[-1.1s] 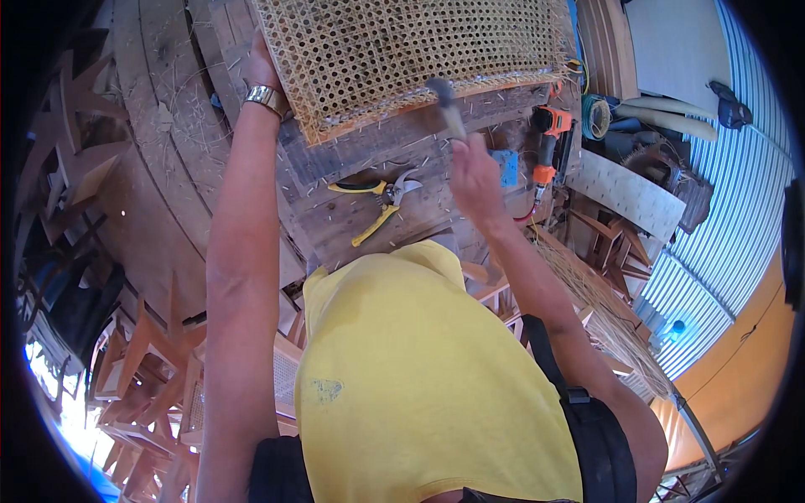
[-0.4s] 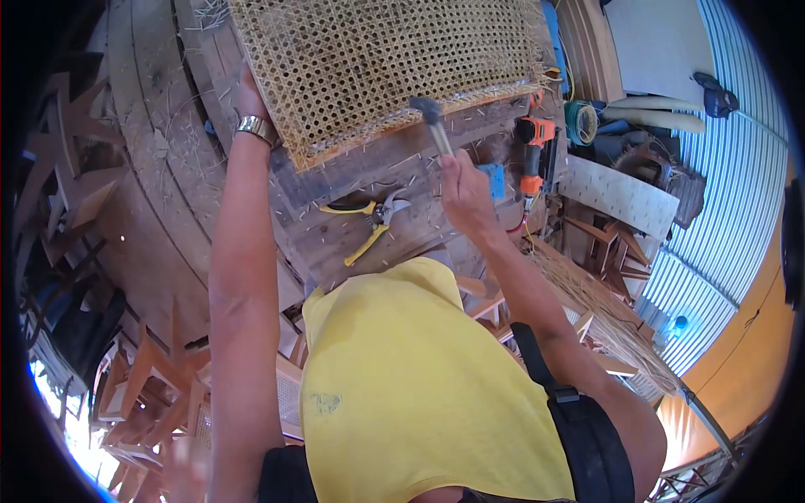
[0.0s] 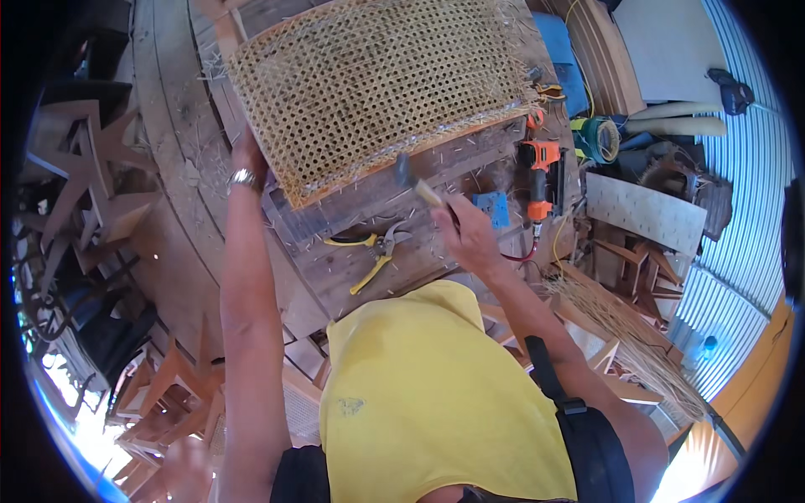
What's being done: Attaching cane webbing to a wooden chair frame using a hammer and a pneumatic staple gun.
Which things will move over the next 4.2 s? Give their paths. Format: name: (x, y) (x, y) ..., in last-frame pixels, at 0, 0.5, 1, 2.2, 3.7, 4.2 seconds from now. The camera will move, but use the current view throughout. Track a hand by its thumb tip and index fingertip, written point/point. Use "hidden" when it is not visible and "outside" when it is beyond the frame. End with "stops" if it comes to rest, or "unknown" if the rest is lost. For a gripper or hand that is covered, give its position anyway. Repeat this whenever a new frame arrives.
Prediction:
hammer with metal head: (428, 194) (435, 241) stops
orange pneumatic staple gun: (540, 175) (540, 175) (541, 168) (589, 325) (623, 248) (628, 227)
small blue pad: (492, 209) (499, 201) (520, 195) (488, 207) (617, 261) (606, 199)
left hand: (233, 125)/(250, 121) (386, 151)/(359, 126) (498, 153)/(480, 115) (502, 227)/(505, 205) (625, 254)/(623, 252) (616, 197)/(612, 193)
right hand: (440, 214)/(444, 207) (496, 203)/(500, 190) (531, 192)/(546, 179) (579, 331)/(578, 330) (617, 264)/(616, 256) (629, 239)/(624, 235)

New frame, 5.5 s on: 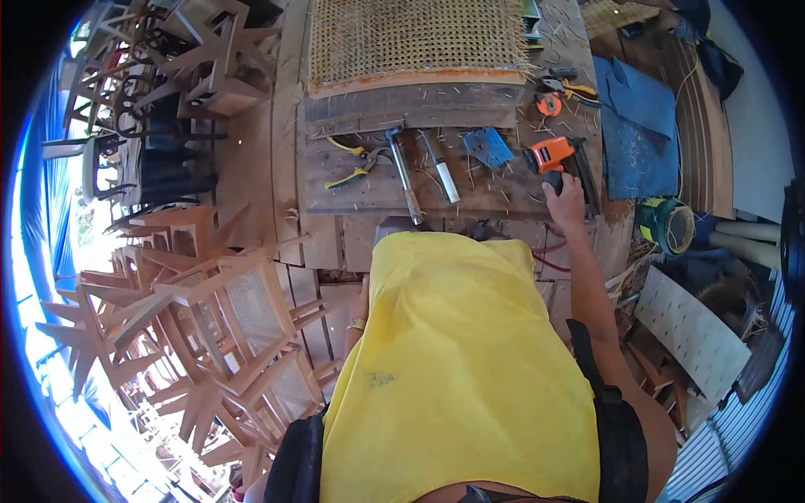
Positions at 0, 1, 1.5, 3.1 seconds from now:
left hand: (369, 282)/(363, 292) (315, 219)/(322, 227) (316, 241)/(318, 249) outside
right hand: (545, 185)/(560, 176) (250, 125)/(242, 149) (167, 91)/(189, 128) outside

